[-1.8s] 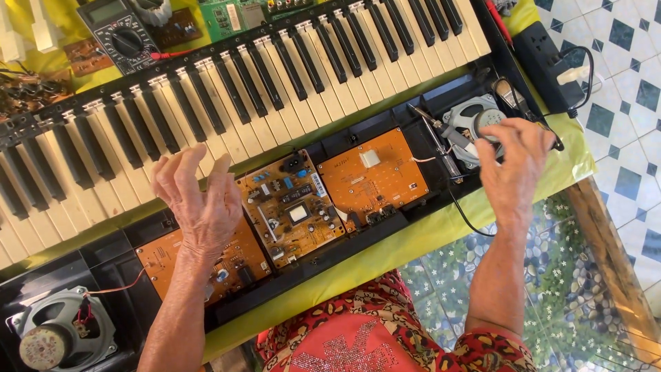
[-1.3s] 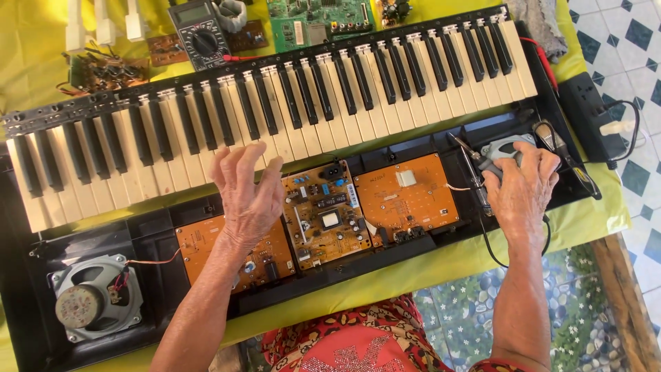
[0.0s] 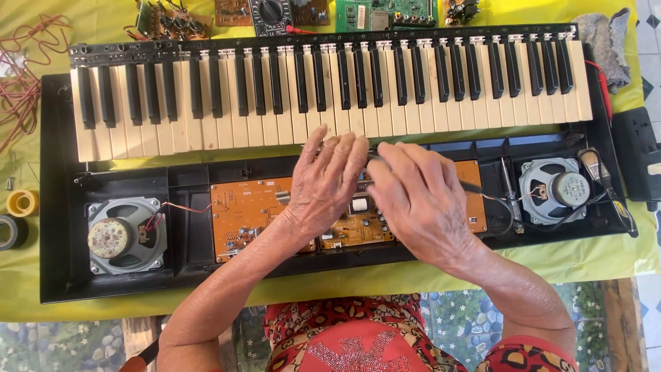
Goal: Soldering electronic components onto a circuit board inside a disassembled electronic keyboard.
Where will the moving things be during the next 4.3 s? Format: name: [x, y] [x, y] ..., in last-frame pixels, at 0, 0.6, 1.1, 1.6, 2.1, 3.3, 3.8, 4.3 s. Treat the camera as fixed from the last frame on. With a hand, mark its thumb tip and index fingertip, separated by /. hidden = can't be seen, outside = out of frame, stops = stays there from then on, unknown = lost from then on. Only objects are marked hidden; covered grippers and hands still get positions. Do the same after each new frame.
white and grey soldering iron: [418, 173] [413, 196] [495, 167] [399, 173] [403, 153] [358, 162] [366, 159] [376, 159]
left hand: [353, 160]/[366, 138] [363, 162]/[375, 148] [304, 124]/[293, 95] [303, 145]/[309, 140] [300, 175]/[307, 173] [317, 179]/[321, 158] [309, 178]/[318, 155] [302, 180]/[315, 154]
right hand: [374, 178]/[373, 163] [385, 199]/[392, 167] [484, 163]/[481, 142] [384, 167]/[379, 158] [385, 143]/[380, 142] [332, 158]/[335, 139] [338, 158]/[337, 150] [344, 155]/[344, 150]

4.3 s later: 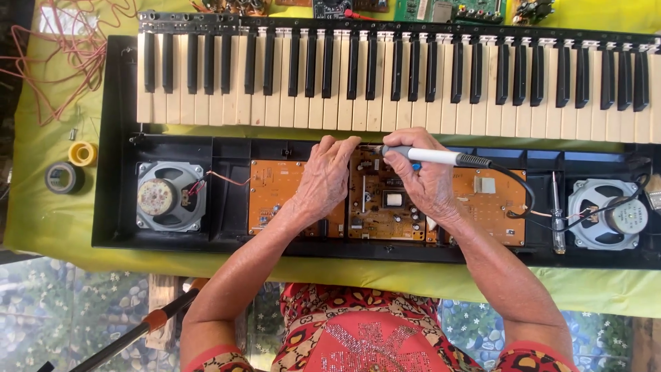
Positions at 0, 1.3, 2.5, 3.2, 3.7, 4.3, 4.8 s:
white and grey soldering iron: [421, 155] [437, 151] [497, 132] [473, 158] [501, 158] [483, 159] [481, 157]
left hand: [339, 167]/[356, 143] [345, 165]/[356, 145] [344, 160]/[353, 156] [346, 163]/[350, 157] [343, 159]/[347, 156] stops
right hand: [388, 147]/[388, 142] [399, 144]/[399, 140] [470, 122]/[467, 119] [433, 138]/[451, 151] [467, 123]/[479, 147] [449, 128]/[464, 150] [453, 128]/[469, 151]

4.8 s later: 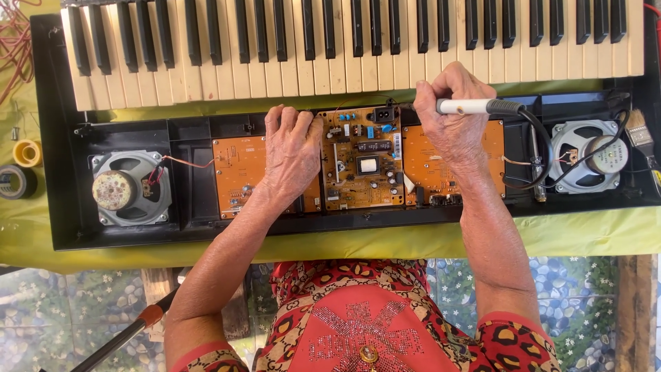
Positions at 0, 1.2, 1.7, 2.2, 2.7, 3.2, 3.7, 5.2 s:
white and grey soldering iron: [455, 106] [452, 114] [458, 103] [457, 102] [474, 103] [460, 108] [453, 115] [459, 109]
left hand: [307, 124]/[316, 118] [308, 133]/[332, 114] [305, 138]/[333, 113] [309, 136]/[335, 112] [310, 132]/[333, 110] [307, 126]/[321, 129] [312, 126]/[323, 133] [320, 131]/[338, 112]
right hand: [423, 78]/[442, 101] [421, 80]/[435, 105] [426, 73]/[439, 98] [424, 74]/[436, 97] [436, 76]/[448, 103] [422, 82]/[439, 108] [418, 86]/[435, 113] [424, 81]/[438, 108]

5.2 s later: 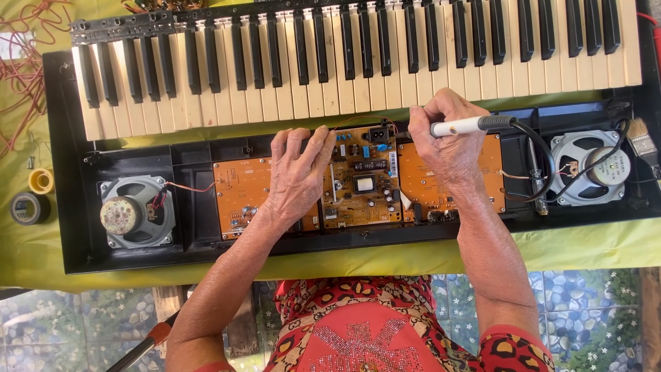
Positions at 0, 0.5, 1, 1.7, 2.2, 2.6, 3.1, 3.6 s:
white and grey soldering iron: [449, 128] [454, 124] [459, 117] [457, 118] [461, 115] [461, 114] [460, 116] [469, 123]
left hand: [315, 154]/[332, 135] [313, 155]/[330, 136] [305, 158]/[326, 139] [312, 147]/[328, 141] [315, 147]/[332, 145] [332, 138]/[332, 147] [336, 133]/[338, 138] [323, 133]/[326, 134]
right hand: [414, 103]/[429, 128] [418, 97]/[432, 121] [422, 93]/[435, 117] [419, 93]/[433, 117] [421, 92]/[434, 115] [419, 91]/[433, 115] [420, 91]/[434, 115] [427, 89]/[441, 115]

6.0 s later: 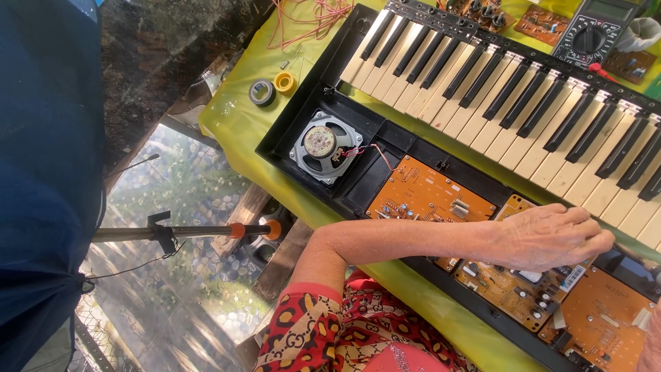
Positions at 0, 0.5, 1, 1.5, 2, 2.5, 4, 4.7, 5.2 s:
white and grey soldering iron: hidden outside outside outside [606, 252] [609, 256] [643, 275] [640, 278] [628, 278]
left hand: [586, 237]/[596, 237] [537, 234]/[563, 234] [516, 213]/[547, 215] [556, 195]/[564, 194] [535, 196]/[538, 207] [526, 203]/[523, 213] [513, 208]/[511, 212] [512, 214]/[515, 212] [509, 218]/[510, 212]

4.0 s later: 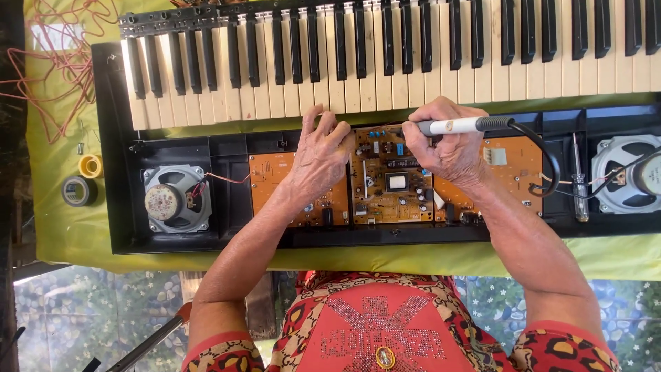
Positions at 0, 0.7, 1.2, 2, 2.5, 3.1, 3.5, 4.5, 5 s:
white and grey soldering iron: [444, 127] [446, 129] [448, 131] [448, 132] [443, 130] [432, 143] [426, 150] [436, 137] [447, 132]
left hand: [346, 137]/[349, 140] [350, 141]/[351, 137] [353, 145]/[351, 139] [359, 143]/[352, 140] [359, 143]/[352, 138] [344, 138]/[347, 139] stops
right hand: [404, 119]/[412, 119] [411, 121]/[417, 130] [410, 124]/[417, 125] [404, 124]/[410, 123] [405, 123]/[407, 122] [397, 128]/[404, 129] [401, 132]/[405, 129] [400, 120]/[410, 125] [408, 119]/[415, 126]

